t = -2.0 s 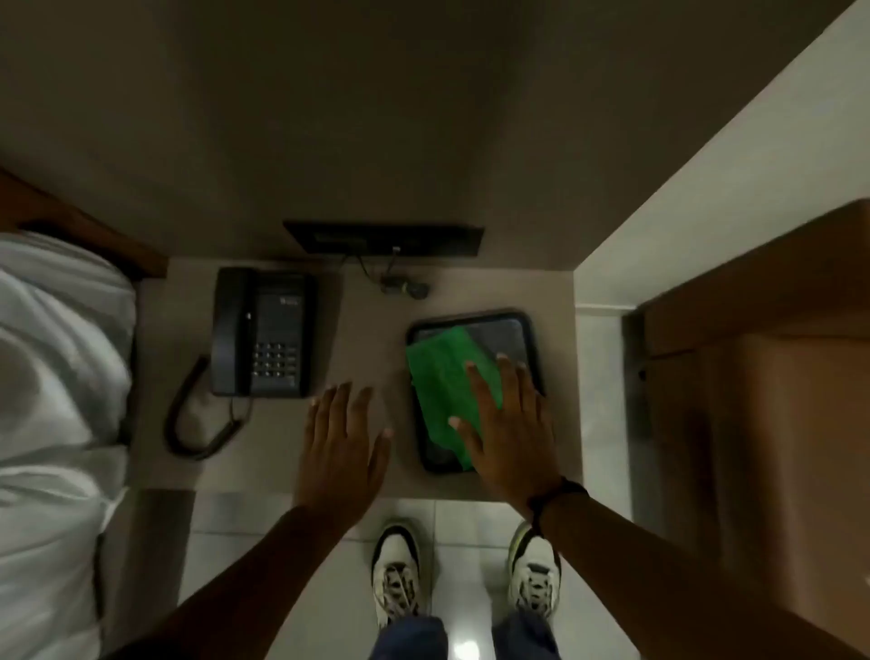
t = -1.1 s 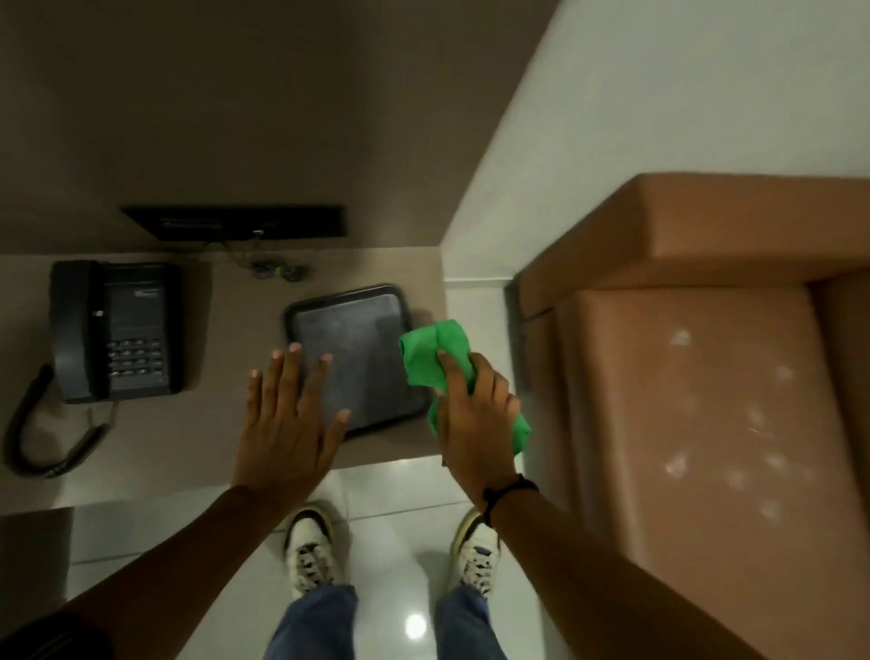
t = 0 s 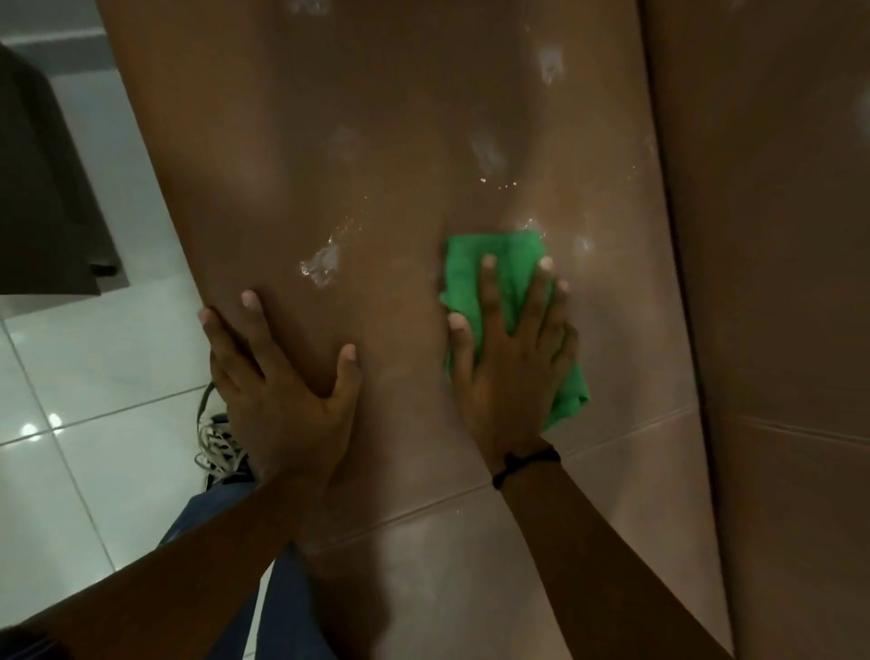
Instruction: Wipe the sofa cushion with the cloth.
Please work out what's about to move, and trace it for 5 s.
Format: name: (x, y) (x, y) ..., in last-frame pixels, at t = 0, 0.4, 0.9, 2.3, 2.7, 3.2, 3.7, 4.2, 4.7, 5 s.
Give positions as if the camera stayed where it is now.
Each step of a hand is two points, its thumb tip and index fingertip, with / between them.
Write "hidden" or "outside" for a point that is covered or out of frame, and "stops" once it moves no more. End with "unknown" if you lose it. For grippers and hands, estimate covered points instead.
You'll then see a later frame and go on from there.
green cloth: (510, 324) (520, 278) (449, 262) (377, 267) (361, 279) (372, 311) (419, 215) (413, 203) (475, 251) (492, 206)
left hand: (343, 346)/(237, 297) (344, 345)/(240, 297) (346, 342)/(239, 291) (277, 317)/(192, 253) (261, 322)/(205, 264) (264, 277)/(204, 215) (297, 173)/(240, 96) (297, 175)/(239, 101) (332, 175)/(266, 104) (346, 174)/(274, 105)
right hand: (457, 316)/(497, 265) (476, 266)/(513, 223) (405, 272)/(435, 218) (335, 270)/(363, 210) (314, 294)/(335, 231) (331, 315)/(352, 254) (368, 213)/(398, 156) (369, 198)/(398, 141) (448, 237)/(483, 187) (453, 216)/(474, 159)

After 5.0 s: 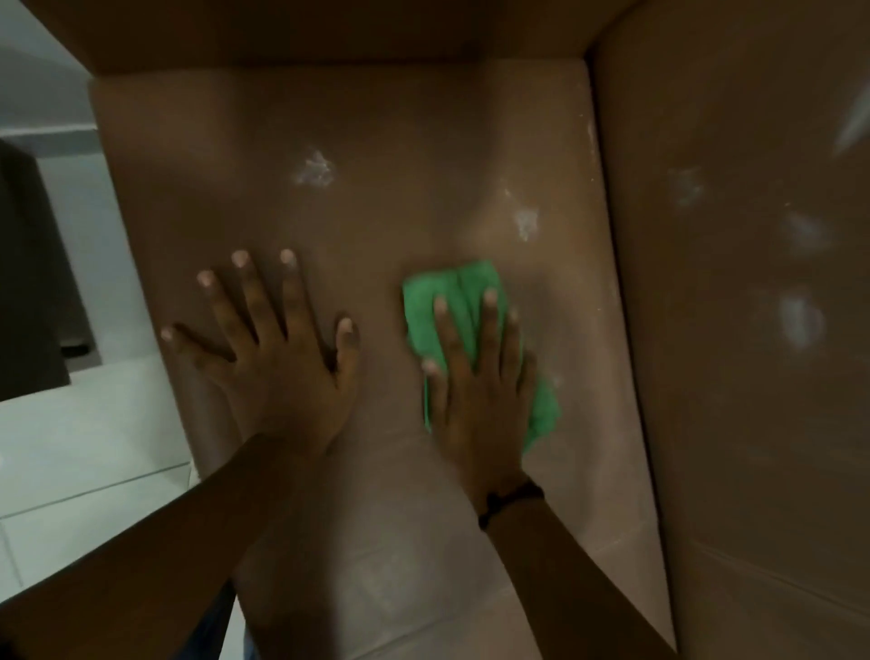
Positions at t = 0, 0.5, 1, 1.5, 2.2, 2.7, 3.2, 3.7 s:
green cloth: (472, 351) (589, 370) (581, 290) (548, 211) (447, 214) (375, 179) (367, 209) (356, 210)
left hand: (337, 319)/(272, 260) (366, 325)/(306, 263) (393, 332)/(344, 265) (392, 334)/(347, 264) (339, 302)/(239, 235) (312, 312)/(232, 245) (323, 303)/(239, 243) (330, 306)/(242, 246)
right hand: (436, 357)/(456, 307) (557, 349)/(582, 313) (558, 268)/(585, 235) (494, 188)/(522, 146) (410, 182)/(445, 143) (309, 179)/(313, 122) (311, 228)/(303, 171) (297, 239)/(292, 183)

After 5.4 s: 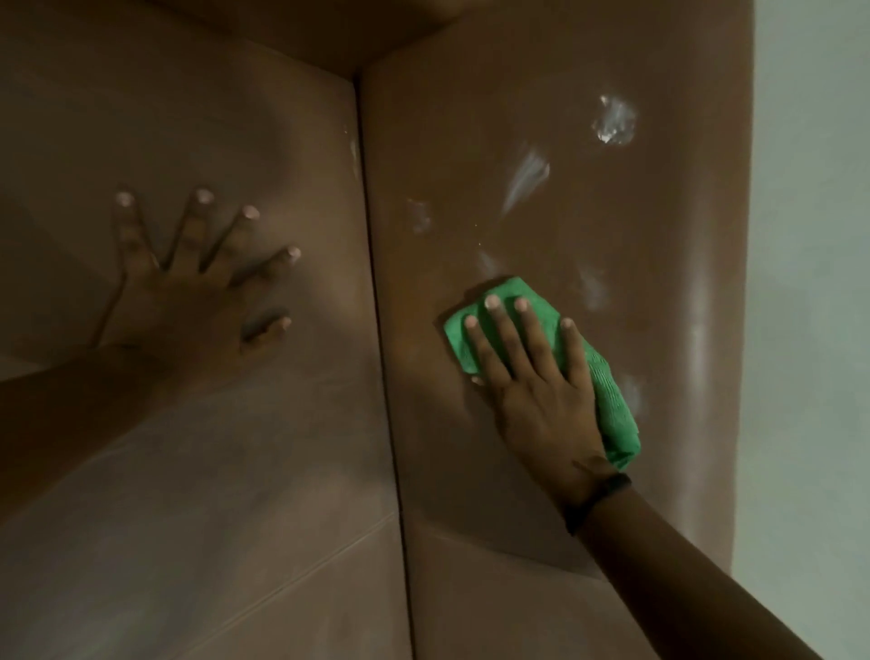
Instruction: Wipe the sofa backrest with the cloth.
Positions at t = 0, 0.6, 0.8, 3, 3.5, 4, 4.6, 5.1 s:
green cloth: (541, 365) (509, 384) (535, 354) hidden hidden (596, 103) (453, 246) (532, 299)
right hand: (483, 370)/(481, 312) (461, 397)/(446, 347) (478, 360)/(471, 305) unknown

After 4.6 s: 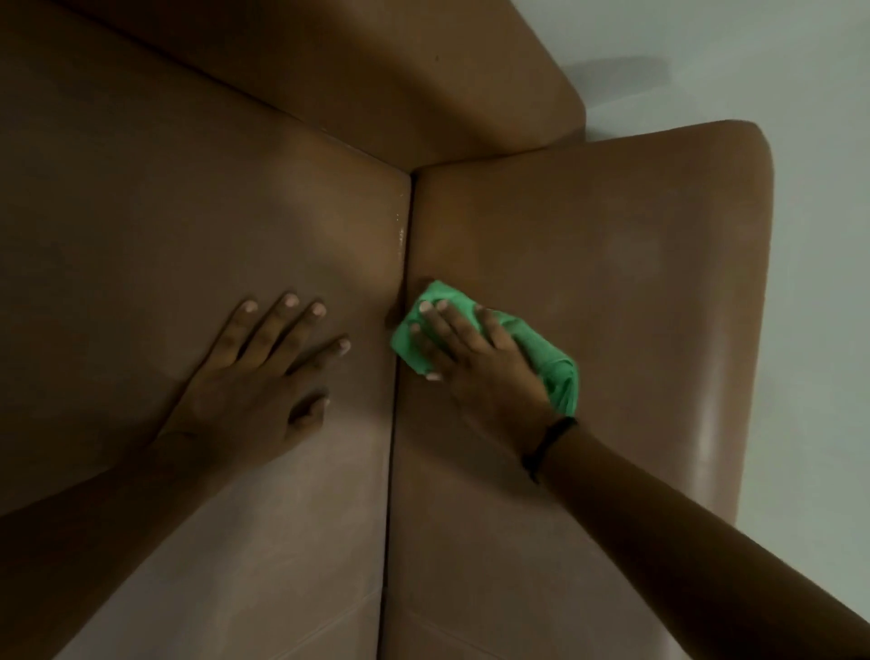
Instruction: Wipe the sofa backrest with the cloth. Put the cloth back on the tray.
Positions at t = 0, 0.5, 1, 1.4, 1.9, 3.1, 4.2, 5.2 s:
green cloth: (485, 347) (555, 415) (608, 457) (549, 484) (392, 235) (379, 276) (352, 452) outside
left hand: (319, 388)/(335, 326) (324, 389)/(338, 327) (324, 390)/(339, 326) (321, 391)/(331, 309) (320, 265)/(322, 178) (316, 262)/(324, 177) (227, 352)/(261, 276) outside
right hand: (439, 367)/(424, 319) (514, 414)/(504, 360) (542, 466)/(535, 410) (506, 489)/(484, 438) (370, 201)/(384, 180) (362, 260)/(385, 231) (332, 403)/(368, 377) outside

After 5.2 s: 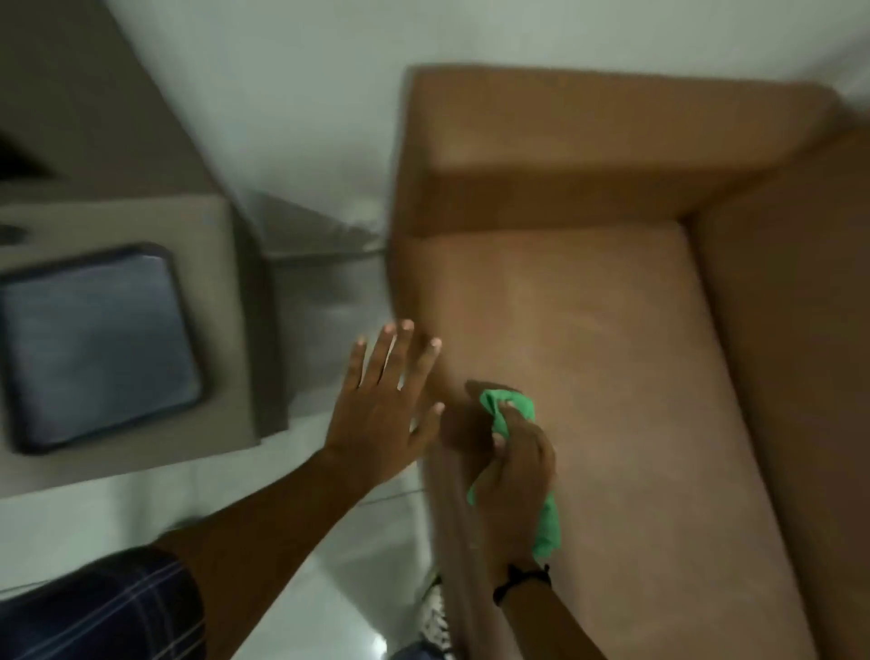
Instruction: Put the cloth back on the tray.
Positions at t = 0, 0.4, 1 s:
green cloth: (517, 471) (107, 333) (79, 335)
left hand: (436, 402)/(426, 337) outside outside
right hand: (507, 445)/(503, 417) (51, 320)/(69, 280) (23, 346)/(32, 296)

